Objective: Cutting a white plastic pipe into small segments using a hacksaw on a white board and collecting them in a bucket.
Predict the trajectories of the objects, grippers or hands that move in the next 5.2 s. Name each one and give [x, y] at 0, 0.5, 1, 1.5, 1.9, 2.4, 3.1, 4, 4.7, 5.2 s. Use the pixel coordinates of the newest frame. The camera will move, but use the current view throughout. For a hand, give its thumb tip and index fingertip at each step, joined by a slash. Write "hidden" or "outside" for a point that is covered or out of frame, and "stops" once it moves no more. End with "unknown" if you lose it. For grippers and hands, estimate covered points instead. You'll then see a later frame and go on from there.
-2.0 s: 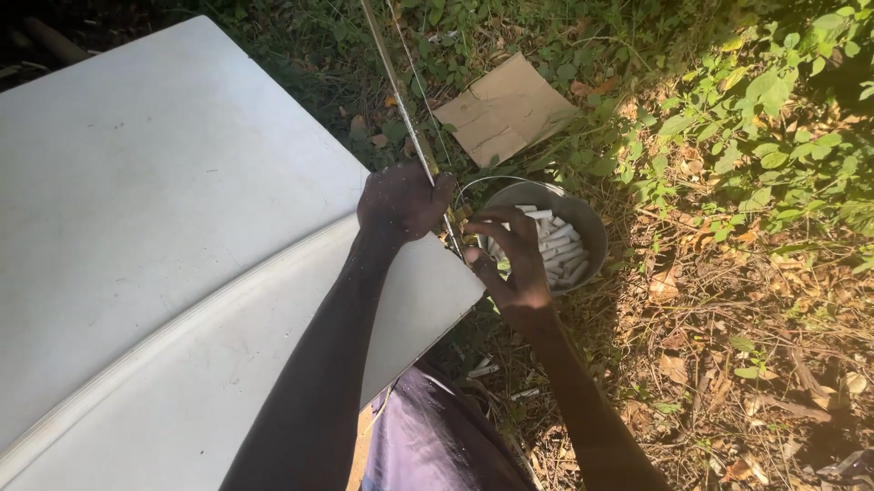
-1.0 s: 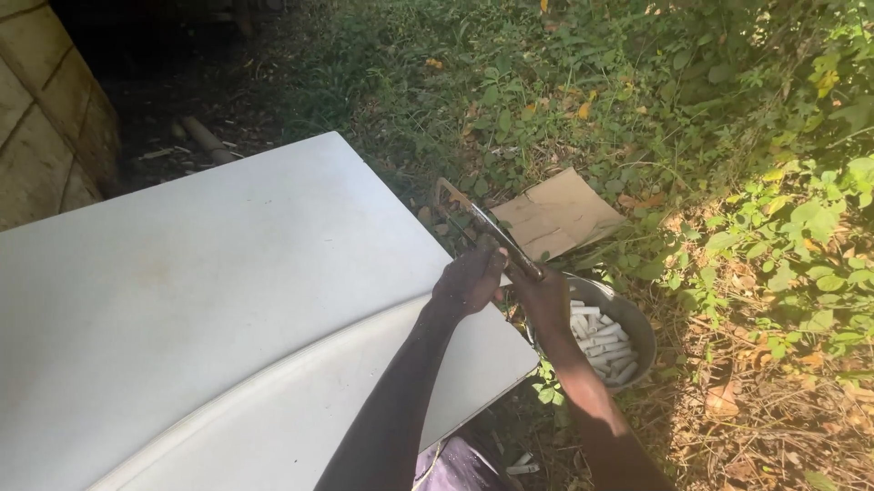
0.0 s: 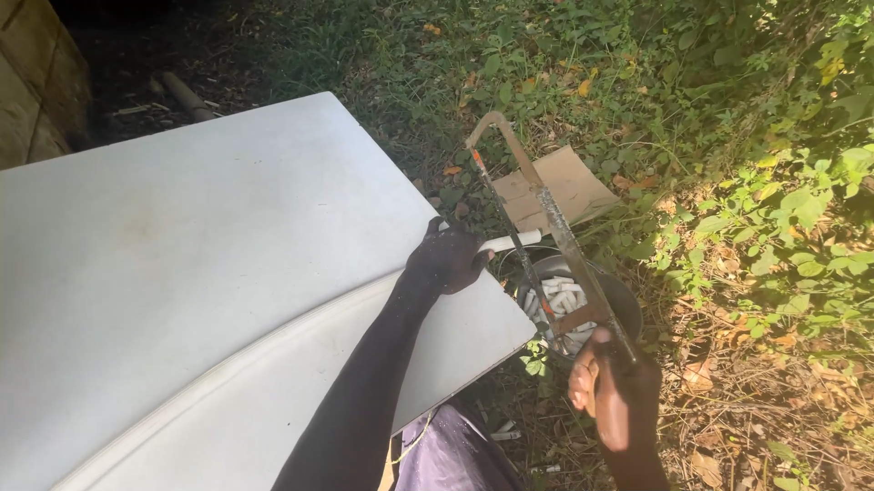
metal hacksaw: [546, 239] [523, 251] [520, 258] [524, 256] [526, 261] [524, 262] [521, 249] [536, 278] [557, 301] [553, 289]
long white plastic pipe: [259, 349] [244, 349] [245, 350] [244, 350] [245, 349] [247, 348] [241, 350] [245, 362] [262, 358] [260, 349]
right hand: [596, 338]/[584, 360] [574, 351]/[561, 371] [562, 364]/[553, 393] [567, 363]/[564, 409] [565, 373]/[569, 418] [567, 369]/[565, 409] [576, 380]/[588, 401] [581, 384]/[596, 439] [600, 411]/[617, 471] [591, 408]/[605, 457]

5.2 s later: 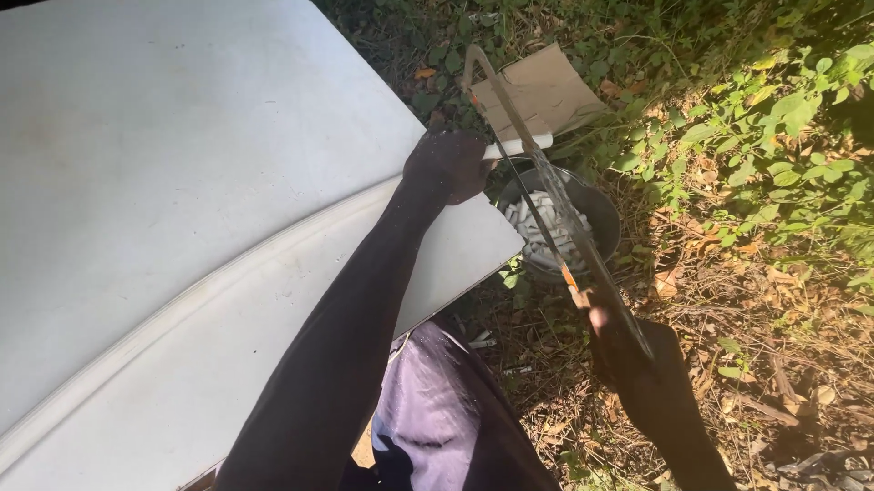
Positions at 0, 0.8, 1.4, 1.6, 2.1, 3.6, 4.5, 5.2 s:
metal hacksaw: [549, 198] [543, 182] [541, 193] [502, 145] [504, 152] [512, 129] [521, 213] [541, 131]
long white plastic pipe: [225, 273] [222, 288] [209, 281] [209, 288] [207, 281] [229, 259] [221, 258] [203, 261]
right hand: [584, 319]/[595, 364] [582, 297]/[587, 333] [579, 301]/[586, 354] [562, 270]/[555, 293] [535, 266]/[526, 281] [532, 261]/[528, 298] [536, 335]/[537, 343] [575, 185]/[554, 207]

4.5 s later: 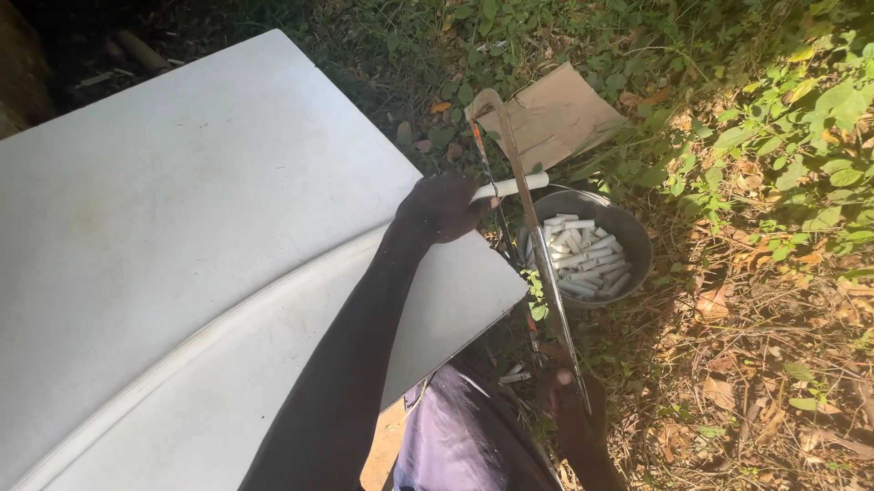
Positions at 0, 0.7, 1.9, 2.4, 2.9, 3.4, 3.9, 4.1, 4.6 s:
metal hacksaw: [530, 245] [520, 178] [518, 188] [512, 174] [539, 149] [548, 146] [551, 95] [626, 57] [717, 188]
long white plastic pipe: [239, 314] [223, 318] [221, 319] [220, 317] [225, 318] [234, 316] [228, 326] [232, 319] [244, 312]
short white pipe segment: hidden hidden hidden hidden [534, 179] [523, 183] [526, 183] [572, 153] hidden
left hand: [494, 200]/[466, 205] [496, 198]/[471, 199] [492, 201]/[475, 200] [492, 204]/[480, 199] [492, 203]/[477, 197] [494, 202]/[481, 192] [497, 200]/[485, 195] [496, 205]/[481, 201] [495, 207]/[475, 209]
right hand: [555, 374]/[557, 382] [562, 228]/[542, 253] [566, 252]/[546, 277] [558, 242]/[534, 264] [586, 227]/[561, 239] [553, 167]/[537, 200] [526, 151]/[534, 164] [581, 127]/[591, 142] [693, 225]/[689, 247]

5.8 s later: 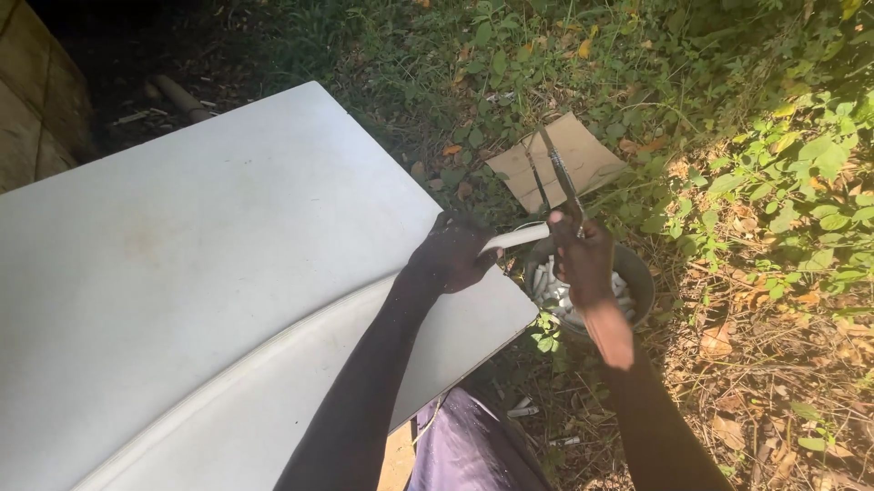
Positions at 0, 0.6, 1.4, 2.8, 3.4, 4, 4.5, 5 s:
metal hacksaw: [557, 175] [547, 226] [516, 247] [519, 243] [523, 246] [532, 248] [533, 245] [524, 223]
long white plastic pipe: [266, 355] [272, 351] [258, 351] [246, 353] [254, 344] [257, 343] [264, 350] [265, 332]
left hand: [499, 255]/[491, 245] [506, 242]/[494, 236] [501, 242]/[491, 238] [500, 236]/[486, 237] [498, 239]/[484, 240] [498, 238]/[484, 239] [506, 234]/[489, 237] [507, 233]/[491, 233]
right hand: [552, 220]/[552, 236] [585, 329]/[578, 356] [553, 350]/[564, 392] [559, 353]/[567, 395] [571, 357]/[576, 397] [583, 372]/[579, 375] [581, 365]/[585, 390] [577, 314]/[578, 365]

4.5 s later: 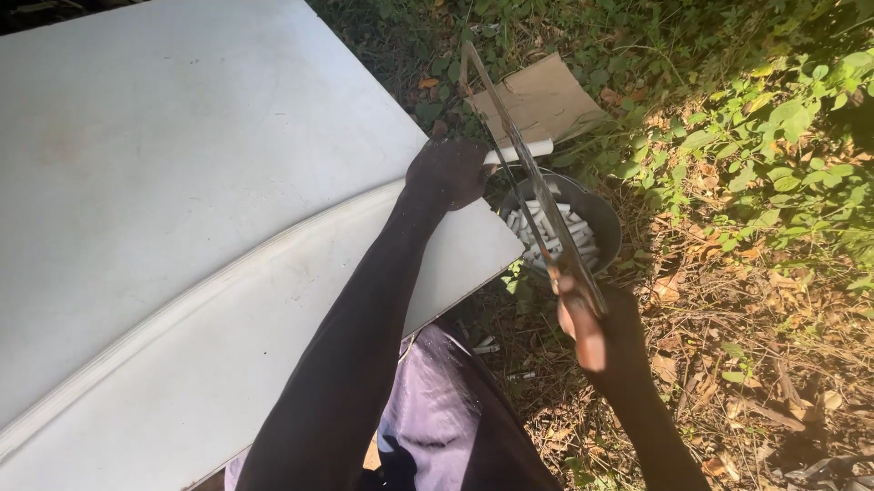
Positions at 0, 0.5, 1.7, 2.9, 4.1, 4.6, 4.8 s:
metal hacksaw: [526, 175] [524, 146] [528, 159] [505, 131] [504, 167] [513, 188] [517, 213]
long white plastic pipe: [225, 276] [226, 256] [218, 274] [213, 269] [242, 258] [248, 250] [244, 249]
right hand: [564, 297]/[564, 321] [570, 244]/[565, 296] [558, 260]/[562, 238] [540, 225]/[536, 270] [531, 293]/[534, 327] [537, 314]/[538, 349] [541, 332]/[538, 366]

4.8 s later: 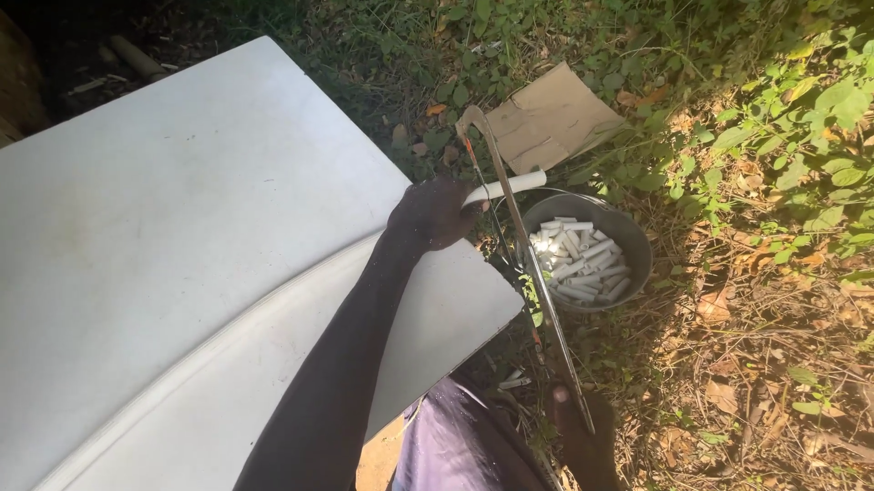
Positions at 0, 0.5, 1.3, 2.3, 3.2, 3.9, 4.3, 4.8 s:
metal hacksaw: [522, 256] [522, 264] [502, 175] [534, 211] [532, 218] [522, 210] [583, 143] [524, 185]
long white plastic pipe: [239, 325] [240, 325] [234, 331] [229, 321] [221, 332] [218, 328] [223, 322] [229, 320]
short white pipe segment: hidden hidden hidden [514, 188] [511, 197] [499, 222] [501, 214] [502, 214]
right hand: [558, 390]/[559, 426] [551, 391]/[531, 367] [532, 306]/[534, 348] [601, 292]/[568, 287] [591, 272]/[556, 280] [595, 262]/[554, 264] [560, 266]/[545, 269] [525, 199]/[502, 218]

